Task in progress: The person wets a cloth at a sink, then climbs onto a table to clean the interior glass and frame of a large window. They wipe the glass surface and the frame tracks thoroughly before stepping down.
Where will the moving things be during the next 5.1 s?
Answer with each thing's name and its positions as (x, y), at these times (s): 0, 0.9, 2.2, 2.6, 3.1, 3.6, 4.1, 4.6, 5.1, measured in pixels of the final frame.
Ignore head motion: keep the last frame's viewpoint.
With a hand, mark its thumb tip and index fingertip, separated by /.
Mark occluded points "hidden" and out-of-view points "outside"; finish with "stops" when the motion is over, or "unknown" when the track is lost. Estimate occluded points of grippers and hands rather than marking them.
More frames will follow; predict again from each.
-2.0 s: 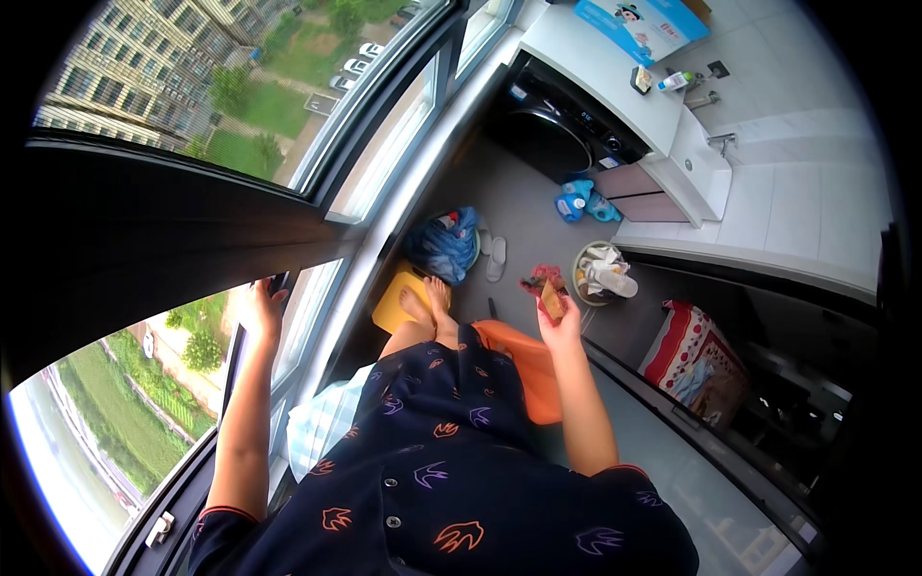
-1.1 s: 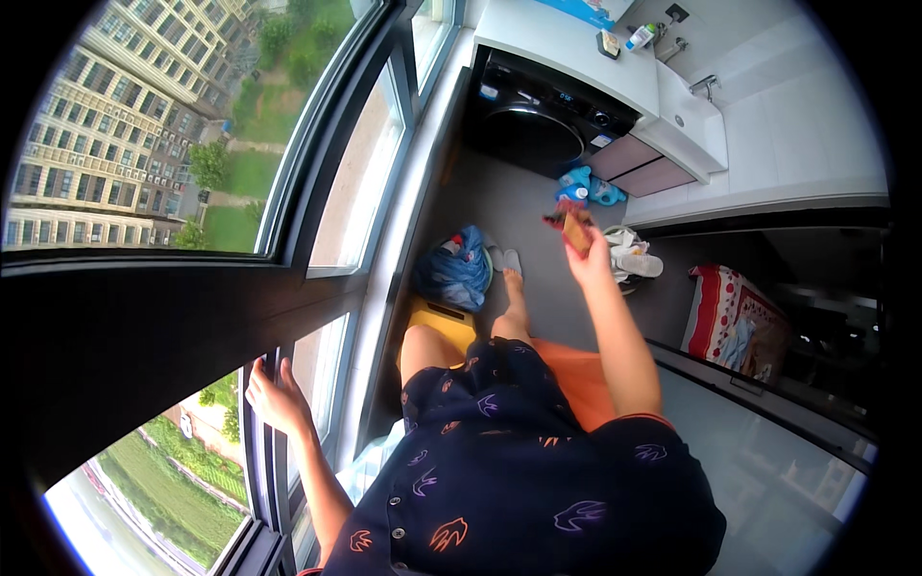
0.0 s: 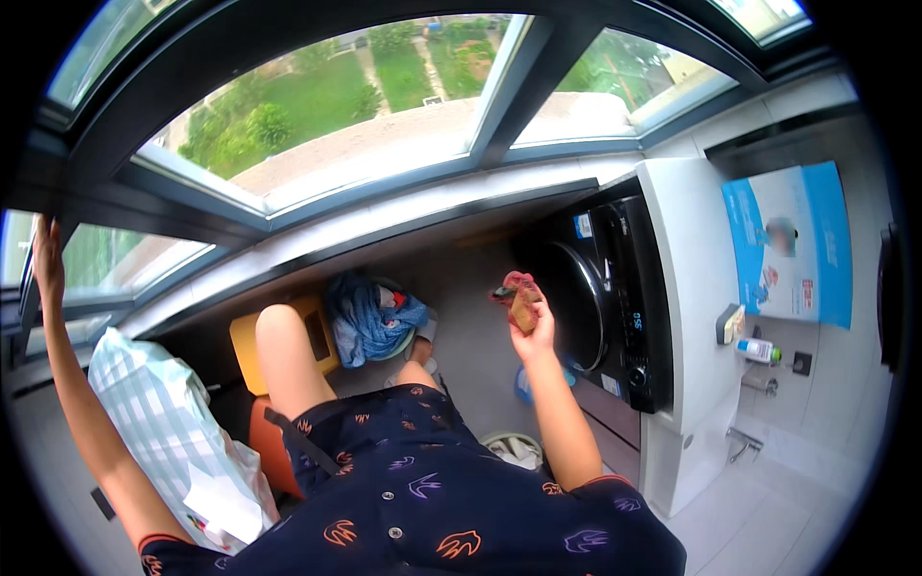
red multicolored cloth: (520, 301) (512, 264) (425, 267) (511, 360) (546, 413) (584, 394) (580, 472) (598, 506) (670, 477)
left hand: (54, 227)/(45, 209) (56, 229)/(45, 219) (64, 205)/(56, 190) (71, 186)/(65, 170) (66, 168)/(61, 155) (75, 170)/(69, 157) (148, 220)/(127, 224) (570, 407)/(584, 393) (631, 455)/(637, 445)
right hand: (530, 305)/(529, 284) (521, 263)/(514, 240) (437, 270)/(432, 252) (518, 375)/(531, 353) (551, 422)/(563, 408) (592, 404)/(600, 392) (580, 482)/(587, 473) (596, 516)/(603, 509) (668, 486)/(673, 479)

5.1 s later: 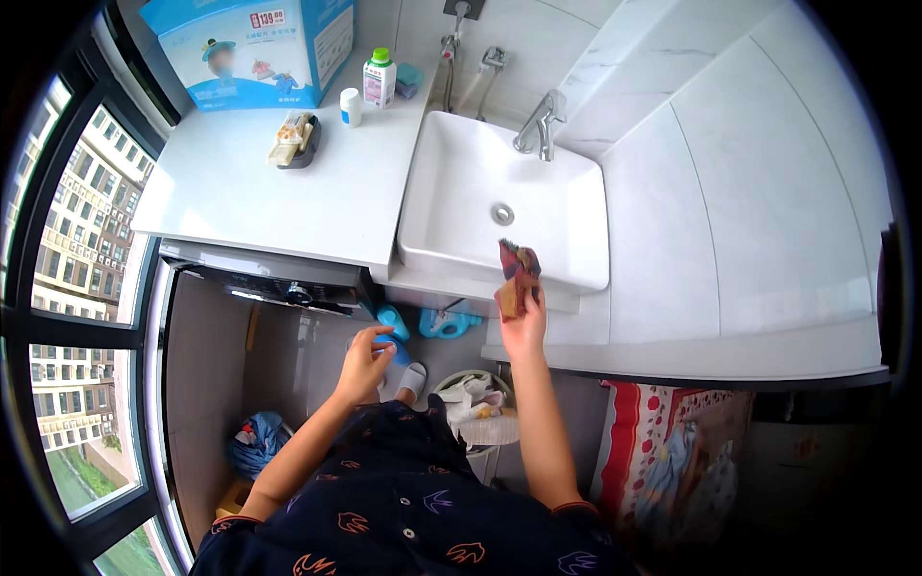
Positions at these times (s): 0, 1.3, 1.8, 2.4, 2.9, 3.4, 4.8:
red multicolored cloth: (517, 279) (527, 213) (523, 215) (519, 207) (525, 219) (531, 230) (514, 197)
left hand: (391, 349)/(390, 331) (497, 162)/(505, 164) (525, 195)/(516, 184) (496, 184)/(522, 193) (501, 191)/(508, 190) (530, 206)/(535, 207) (477, 188)/(490, 192)
right hand: (530, 288)/(529, 274) (534, 217)/(537, 204) (533, 202)/(534, 194) (522, 189)/(514, 194) (509, 202)/(504, 195) (532, 194)/(523, 203) (544, 187)/(535, 181)

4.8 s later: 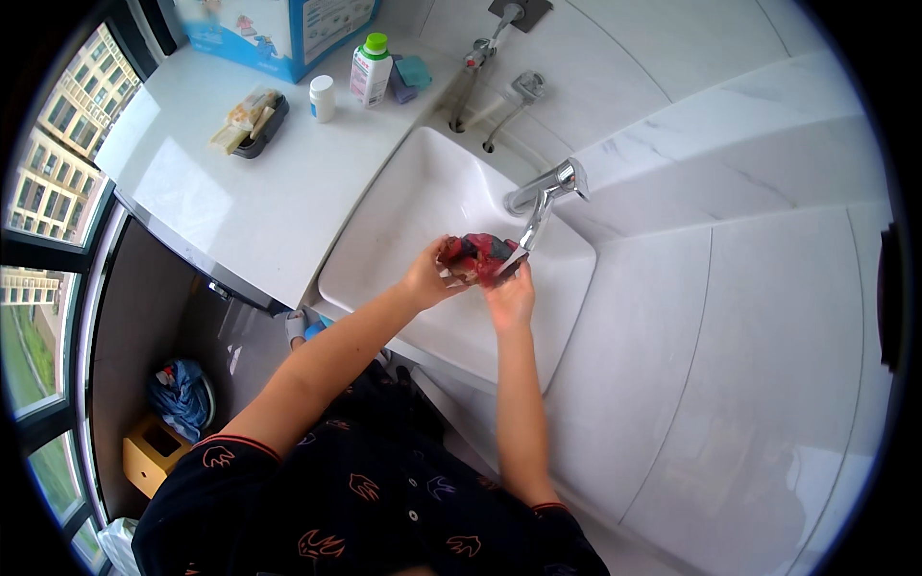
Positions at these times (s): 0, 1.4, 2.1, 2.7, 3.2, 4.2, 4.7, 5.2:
red multicolored cloth: (480, 258) (478, 255) (483, 278) (482, 288) (482, 297) (487, 259) stops
left hand: (442, 233)/(457, 239) (473, 240)/(487, 247) (474, 266)/(494, 269) (465, 240)/(486, 250) (488, 251)/(501, 269) (452, 236)/(462, 240) (489, 262)/(495, 268) (499, 236)/(503, 232)
right hand: (518, 260)/(512, 247) (487, 268)/(482, 261) (499, 253)/(501, 249) (478, 255)/(487, 244) (491, 254)/(502, 249) (514, 255)/(515, 248) (494, 256)/(494, 267) (490, 267)/(479, 257)

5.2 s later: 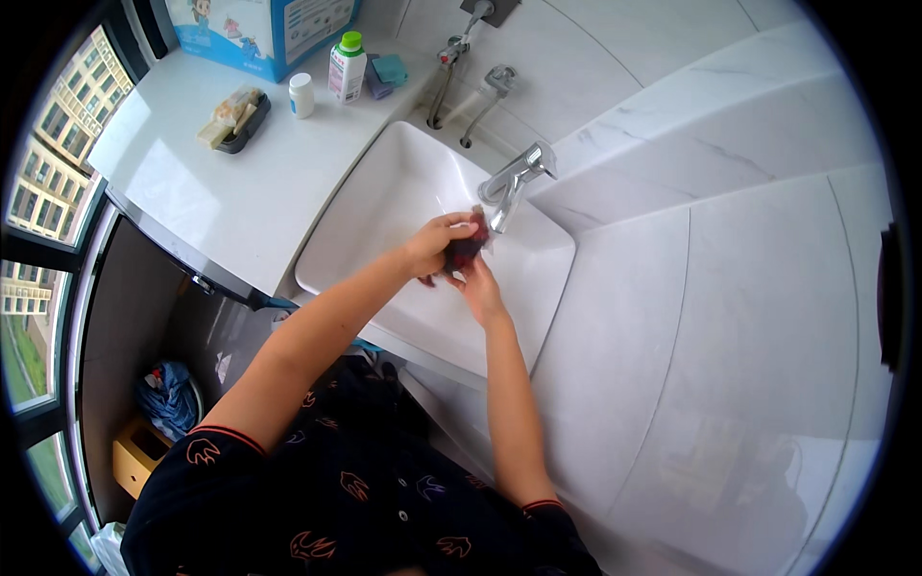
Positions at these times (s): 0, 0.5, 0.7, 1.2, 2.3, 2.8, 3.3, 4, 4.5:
red multicolored cloth: (464, 248) (457, 253) (460, 257) (469, 262) (465, 254) (466, 241) (465, 247) (458, 243) (458, 276)
left hand: (474, 224)/(478, 221) (439, 224)/(452, 242) (451, 234)/(465, 247) (460, 234)/(448, 235) (464, 287)/(452, 273) (454, 233)/(452, 238) (456, 236)/(459, 238) (429, 215)/(446, 232) (465, 232)/(469, 245)
right hand: (467, 257)/(457, 248) (476, 246)/(468, 242) (464, 244)/(467, 254) (492, 247)/(486, 239) (468, 236)/(464, 229) (493, 240)/(487, 234) (488, 243)/(487, 239) (469, 237)/(475, 247) (472, 234)/(470, 248)

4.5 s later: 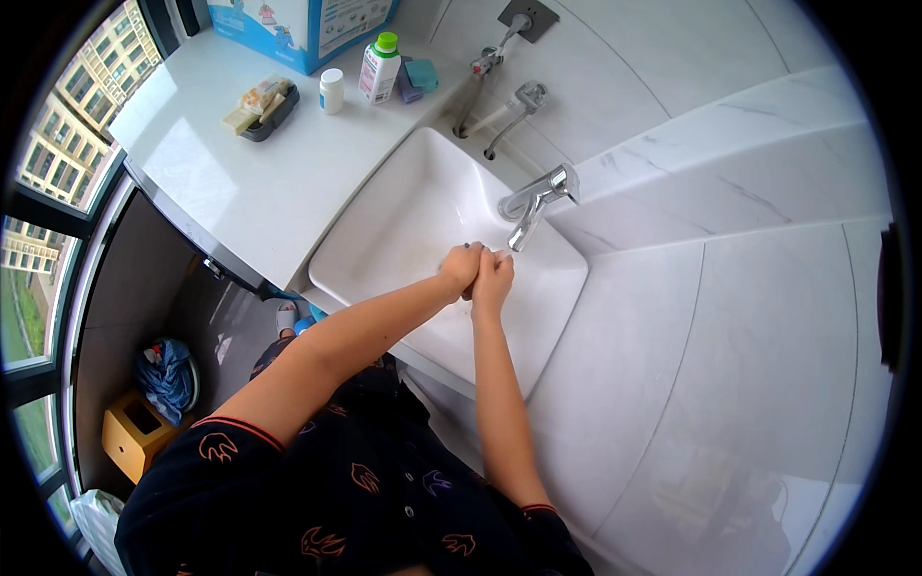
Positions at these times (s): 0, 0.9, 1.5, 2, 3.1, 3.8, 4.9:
red multicolored cloth: (470, 288) (466, 254) (467, 258) (478, 253) (478, 288) (470, 273) hidden
left hand: (481, 245)/(483, 258) (462, 239)/(459, 236) (468, 245)/(453, 228) (432, 244)/(426, 225) (485, 254)/(487, 261) (468, 247)/(485, 259) (496, 257)/(486, 264)
right hand: (487, 248)/(484, 262) (500, 258)/(508, 253) (496, 257)/(499, 259) (534, 254)/(526, 254) (499, 256)/(489, 255) (490, 247)/(486, 237) (499, 235)/(490, 249)

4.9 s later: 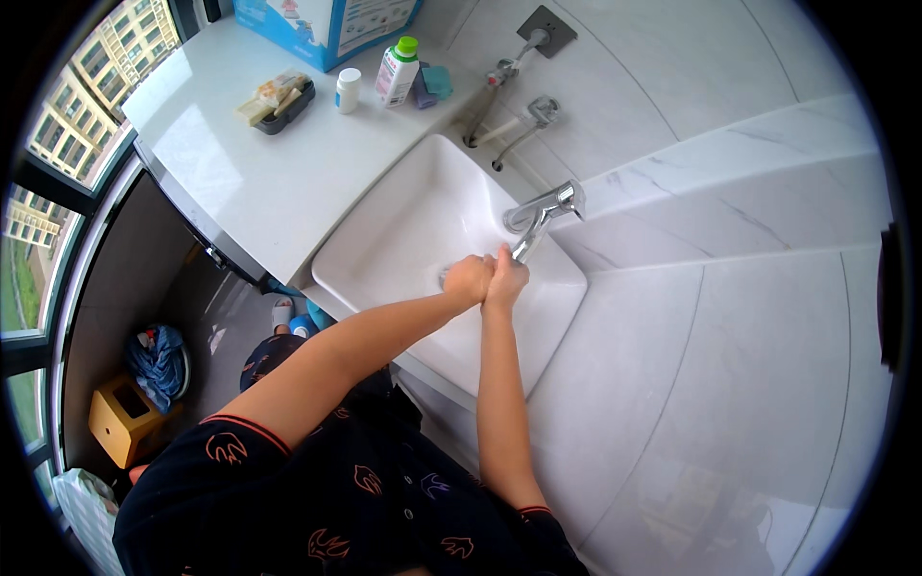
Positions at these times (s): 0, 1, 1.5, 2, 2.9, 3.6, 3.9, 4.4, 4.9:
red multicolored cloth: hidden (486, 270) (463, 292) (471, 308) hidden (453, 269) (450, 266) (335, 253) (82, 355)
left hand: (498, 268)/(487, 275) (481, 243)/(492, 256) (480, 277)/(481, 293) (482, 322)/(474, 324) (472, 303)/(458, 299) (446, 255)/(434, 261) (443, 276)/(427, 252) (314, 250)/(312, 233) (80, 361)/(78, 348)
right hand: (503, 246)/(493, 260) (549, 237)/(566, 213) (476, 291)/(479, 267) (476, 285)/(467, 260) (474, 262)/(462, 261) (472, 270)/(462, 260) (467, 261)/(468, 251) (352, 253)/(362, 242) (71, 328)/(77, 334)

